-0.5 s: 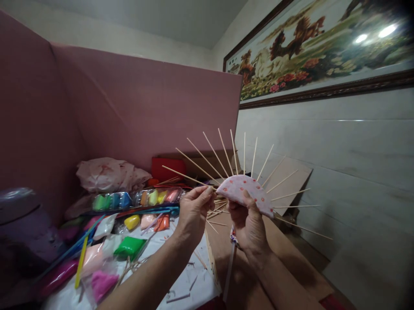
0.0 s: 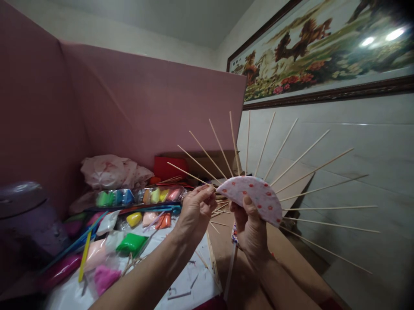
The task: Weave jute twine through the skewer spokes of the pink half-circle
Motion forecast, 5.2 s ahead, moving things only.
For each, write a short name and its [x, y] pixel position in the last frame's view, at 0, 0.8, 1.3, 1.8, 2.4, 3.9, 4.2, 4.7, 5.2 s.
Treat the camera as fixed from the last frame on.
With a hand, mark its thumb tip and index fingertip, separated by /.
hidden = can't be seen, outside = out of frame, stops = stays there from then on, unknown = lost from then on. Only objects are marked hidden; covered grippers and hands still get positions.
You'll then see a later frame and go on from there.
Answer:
left hand: [215, 189]/[209, 188] [217, 189]/[213, 187] [218, 190]/[215, 189] [219, 190]/[216, 190] [219, 190]/[218, 191] [209, 188]/[213, 189] [208, 189]/[211, 192] [208, 189]/[212, 186] [211, 191]/[209, 192]

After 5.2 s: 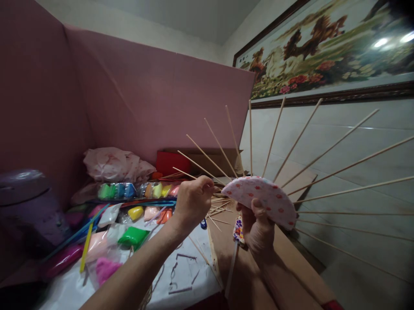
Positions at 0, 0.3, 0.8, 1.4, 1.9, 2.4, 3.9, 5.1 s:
pink half-circle with skewer spokes: [261, 197] [261, 197] [261, 197] [262, 197] [261, 194] [262, 193] [265, 206] [265, 206]
right hand: [254, 198]/[256, 197] [254, 198]/[256, 195] [253, 199]/[258, 197] [255, 196]/[256, 194] [257, 194]/[257, 193] [259, 193]/[259, 192] [251, 207]/[260, 192] [250, 207]/[254, 194]

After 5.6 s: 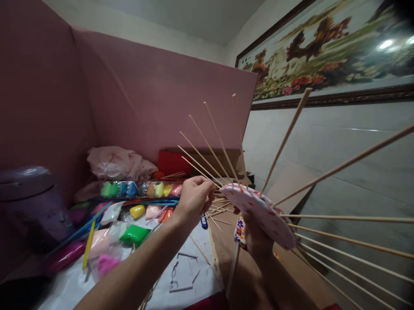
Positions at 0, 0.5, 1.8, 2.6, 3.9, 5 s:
pink half-circle with skewer spokes: [260, 209] [268, 197] [260, 190] [258, 189] [254, 194] [261, 200]
left hand: [218, 188]/[213, 190] [212, 177]/[208, 191] [214, 189]/[220, 193] [215, 190]/[227, 192] [235, 188]/[233, 197] [244, 206]/[231, 208]
right hand: [241, 211]/[246, 200] [259, 197]/[261, 196] [261, 192]/[259, 193] [258, 191]/[253, 191] [249, 194]/[242, 195] [249, 195]/[247, 198]

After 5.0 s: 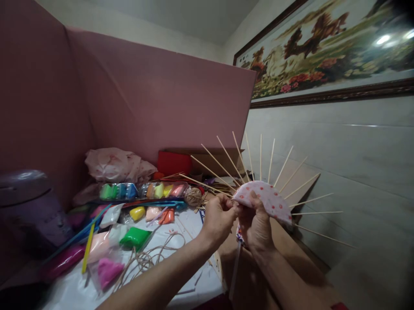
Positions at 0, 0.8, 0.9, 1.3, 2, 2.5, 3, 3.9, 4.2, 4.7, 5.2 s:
pink half-circle with skewer spokes: [263, 199] [266, 199] [263, 201] [263, 203] [265, 207] [261, 211] [268, 213] [272, 213] [271, 213] [238, 194] [202, 149]
loose jute twine: [148, 258] [148, 258] [148, 258] [148, 258] [148, 258] [148, 258] [148, 258] [157, 234] [155, 251] [134, 279] [137, 301]
left hand: [245, 206]/[233, 208] [251, 214]/[245, 221] [253, 207]/[251, 223] [259, 243]/[247, 258] [192, 157]/[199, 178] [162, 232]/[167, 231] [150, 258]/[153, 254] [172, 175]/[172, 172] [180, 187]/[181, 180] [215, 184]/[218, 186] [181, 144]/[183, 147]
right hand: [251, 194]/[248, 198] [252, 193]/[250, 203] [250, 193]/[250, 207] [245, 194]/[247, 197] [245, 196]/[247, 197] [242, 198]/[246, 199] [244, 197]/[248, 202] [251, 197]/[250, 199] [248, 195]/[245, 197] [218, 186]/[217, 188] outside/[122, 295]

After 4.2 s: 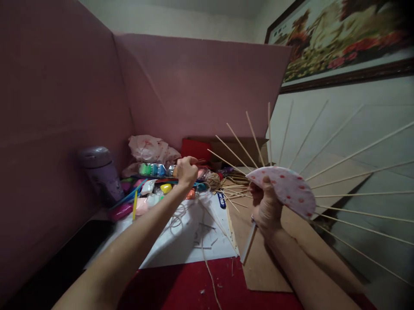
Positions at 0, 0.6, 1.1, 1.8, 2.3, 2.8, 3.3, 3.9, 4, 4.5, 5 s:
pink half-circle with skewer spokes: [283, 188] [251, 170] [219, 130] [191, 123] [177, 122] [163, 133] [172, 141] [185, 163] [188, 164] stops
loose jute twine: [181, 209] [167, 224] [170, 236] [190, 199] [184, 197] [184, 197] [198, 212] [190, 198] [194, 197] [210, 202] [204, 200]
left hand: [200, 167]/[201, 162] [232, 163]/[235, 166] [203, 127]/[205, 129] [178, 119]/[182, 120] [158, 119]/[164, 120] [155, 128]/[155, 128] [163, 139]/[164, 140] [179, 165]/[178, 165] [180, 167]/[179, 167] [207, 172]/[209, 178] [202, 161]/[197, 169]
right hand: [265, 176]/[262, 179] [235, 165]/[234, 168] [164, 243]/[159, 234] [208, 186]/[203, 189] [146, 221]/[150, 219] unknown

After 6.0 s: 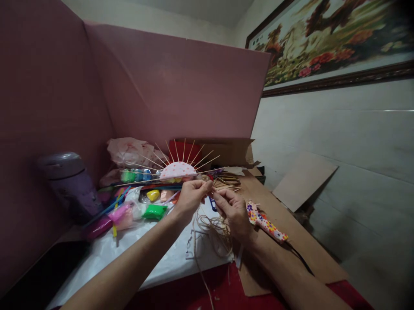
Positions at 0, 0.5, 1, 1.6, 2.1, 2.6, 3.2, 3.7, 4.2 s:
loose jute twine: [211, 228] [218, 227] [220, 230] [218, 232] stops
left hand: [216, 181]/[214, 192] [218, 188]/[214, 191] [214, 189]/[217, 191] [215, 192]/[215, 196] [192, 177]/[194, 180] [213, 191]/[216, 194] [210, 194]/[214, 196] [204, 196]/[210, 194] [209, 185]/[207, 193]

